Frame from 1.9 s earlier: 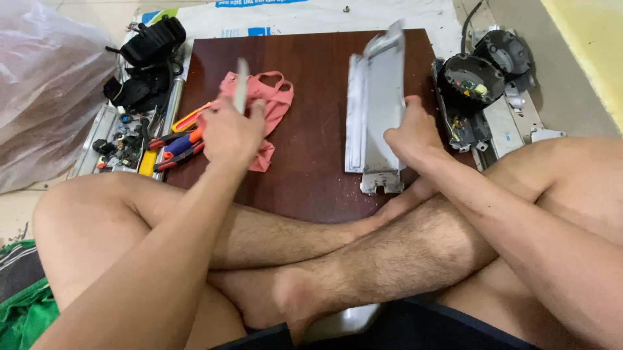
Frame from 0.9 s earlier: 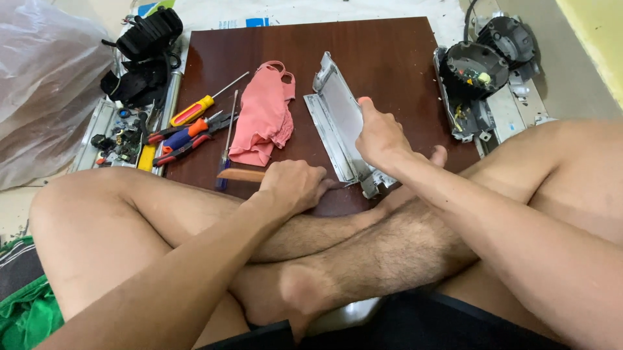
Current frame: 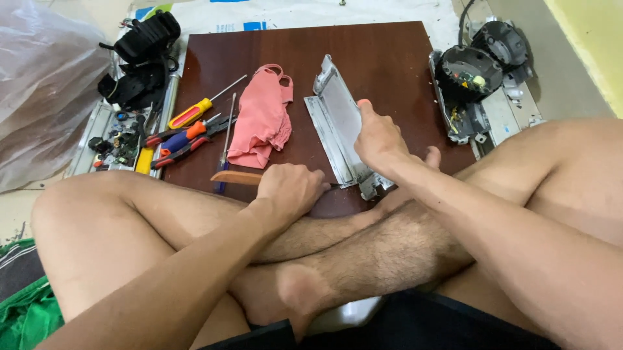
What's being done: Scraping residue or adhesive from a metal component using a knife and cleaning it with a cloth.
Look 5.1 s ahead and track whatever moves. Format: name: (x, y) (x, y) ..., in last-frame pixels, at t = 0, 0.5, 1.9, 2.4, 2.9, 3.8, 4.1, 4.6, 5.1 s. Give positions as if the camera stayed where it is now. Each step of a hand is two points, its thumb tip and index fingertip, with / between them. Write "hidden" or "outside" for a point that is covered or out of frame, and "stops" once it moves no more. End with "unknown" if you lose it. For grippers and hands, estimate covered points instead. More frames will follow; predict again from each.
silver metal panel: (339, 125) (338, 126) (335, 127) (338, 127) (336, 130) (337, 129) (336, 129) (330, 132) (323, 130)
wooden-handled knife: (256, 180) (258, 176) (265, 167) (264, 175) (267, 169) (269, 169) (265, 171) (273, 166) (274, 177)
left hand: (318, 185)/(308, 185) (314, 184)/(308, 187) (325, 181)/(316, 185) (325, 185)/(317, 189) (324, 185)/(316, 189) (322, 184)/(316, 189) (322, 182)/(315, 187) (320, 178)/(322, 184) (320, 181)/(323, 187)
right hand: (370, 135)/(363, 109) (367, 140)/(362, 110) (366, 139)/(359, 113) (362, 141)/(362, 112) (370, 157)/(369, 132) (370, 156)/(372, 132) (370, 158)/(370, 134) (368, 156)/(365, 134) (361, 156)/(361, 132)

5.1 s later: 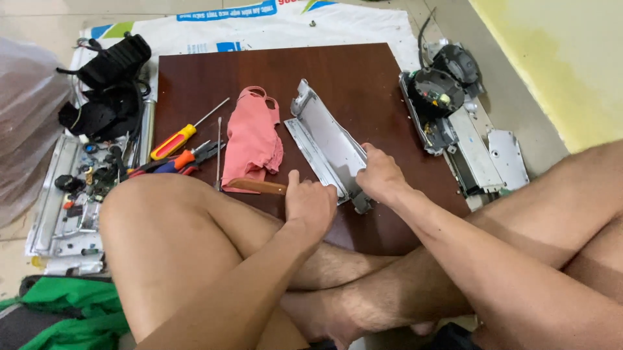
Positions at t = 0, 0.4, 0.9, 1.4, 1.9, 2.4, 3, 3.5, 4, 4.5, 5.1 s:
silver metal panel: (326, 146) (341, 150) (338, 159) (337, 158) (338, 159) (332, 159) (329, 154) (351, 147) (353, 146) stops
wooden-handled knife: (277, 190) (263, 187) (255, 179) (259, 196) (256, 187) (258, 190) (259, 195) (267, 219) (271, 244) (274, 250) (275, 253)
left hand: (323, 195)/(324, 201) (320, 200)/(313, 201) (317, 194)/(304, 197) (321, 208)/(314, 208) (313, 201)/(306, 205) (317, 204)/(306, 207) (320, 211)/(309, 215) (315, 204)/(314, 212) (321, 212)/(320, 220) stops
right hand: (362, 173)/(362, 150) (371, 179)/(374, 158) (370, 188)/(372, 171) (367, 193)/(369, 171) (369, 196)/(371, 170) (364, 198)/(362, 168) (369, 196)/(358, 162) (372, 193)/(374, 154) stops

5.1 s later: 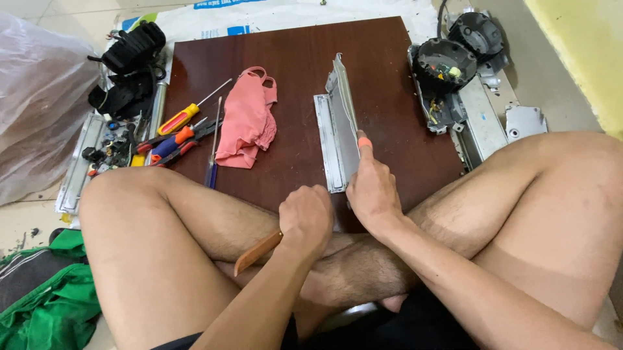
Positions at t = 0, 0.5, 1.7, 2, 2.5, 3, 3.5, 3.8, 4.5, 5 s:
silver metal panel: (339, 128) (337, 127) (328, 125) (331, 126) (332, 129) (319, 124) (325, 125) stops
wooden-handled knife: (273, 241) (273, 243) (265, 201) (261, 186) (265, 206) (266, 208) (265, 222) (273, 225) stops
left hand: (313, 203)/(315, 210) (315, 206)/(317, 212) (311, 184)/(311, 188) (313, 187)/(308, 189) (311, 188)/(311, 193) (308, 194)/(312, 200) (309, 195)/(309, 201) (314, 194)/(317, 203) stops
right hand: (361, 178)/(362, 136) (359, 177)/(359, 135) (357, 175)/(351, 132) (361, 176)/(355, 133) (351, 176)/(349, 131) (351, 186)/(346, 136) (353, 184)/(350, 136) stops

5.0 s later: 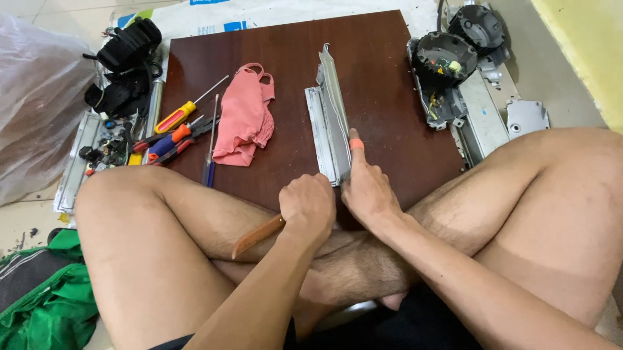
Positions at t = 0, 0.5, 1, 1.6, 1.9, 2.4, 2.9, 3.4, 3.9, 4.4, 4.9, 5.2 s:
wooden-handled knife: (274, 225) (277, 226) (276, 227) (280, 232) (283, 236) (280, 236) (282, 237) (280, 239) (280, 244) (279, 245) (279, 249) (277, 250)

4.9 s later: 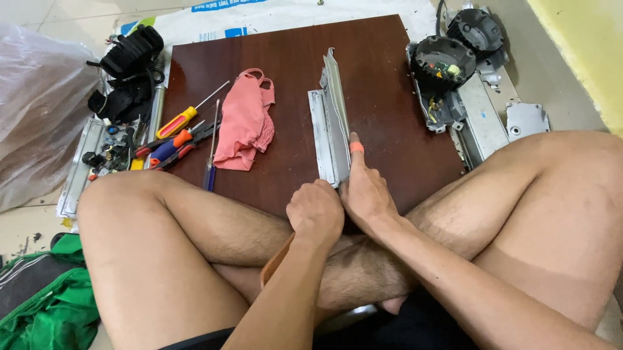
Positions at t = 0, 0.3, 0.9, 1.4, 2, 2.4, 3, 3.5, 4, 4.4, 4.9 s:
silver metal panel: (330, 122) (330, 121) (333, 121) (332, 123) (328, 126) (322, 125) (319, 128) (345, 115) (344, 115) (350, 113) (353, 112)
wooden-handled knife: (280, 253) (279, 254) (280, 247) (273, 232) (243, 158) (248, 161) (258, 152) (235, 176) (222, 179) stops
pink cloth: (244, 121) (244, 121) (244, 121) (244, 121) (244, 121) (244, 121) (244, 121) (244, 121) (244, 121) (244, 118) (266, 159)
blue-handled screwdriver: (212, 146) (212, 146) (212, 146) (212, 146) (212, 146) (212, 146) (212, 146) (212, 146) (215, 137) (193, 110) (299, 178)
left hand: (321, 188)/(323, 203) (321, 189)/(321, 201) (321, 191)/(321, 201) (314, 194)/(316, 199) (306, 174)/(297, 176) (310, 175)/(302, 179) (304, 174)/(302, 179) (299, 174)/(290, 176) (205, 155)/(205, 164) (207, 137)/(186, 134) (297, 198)/(296, 194)
right hand: (348, 185)/(354, 139) (347, 184)/(354, 137) (347, 183)/(354, 137) (348, 184)/(355, 138) (352, 182)/(354, 136) (349, 180)/(348, 135) (350, 185)/(345, 139) (363, 172)/(371, 130) (366, 169)/(372, 144) (368, 168)/(375, 144) (366, 171)/(378, 145)

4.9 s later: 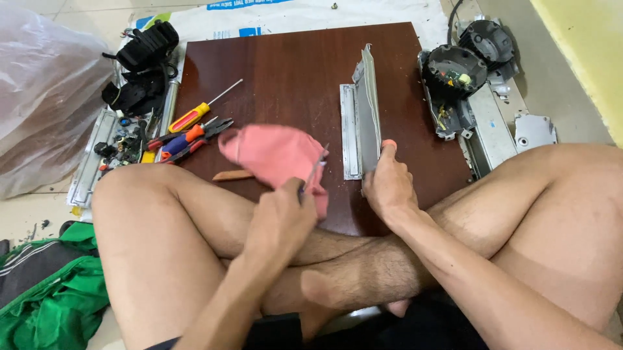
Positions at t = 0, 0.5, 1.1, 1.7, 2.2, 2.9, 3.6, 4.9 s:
silver metal panel: (362, 117) (362, 118) (365, 118) (367, 118) (368, 131) (365, 131) (373, 126) (365, 127)
pink cloth: (278, 158) (286, 174) stops
blue-handled screwdriver: (311, 178) (256, 136) (346, 201) (350, 202) (344, 203) (336, 198) (352, 157) (348, 158)
left hand: (305, 199)/(303, 195) (258, 152)/(254, 149) (347, 237)/(342, 231) (355, 236)/(342, 216) (340, 245)/(339, 219) (333, 223)/(336, 208) (348, 188)/(347, 166) (347, 188)/(343, 174)

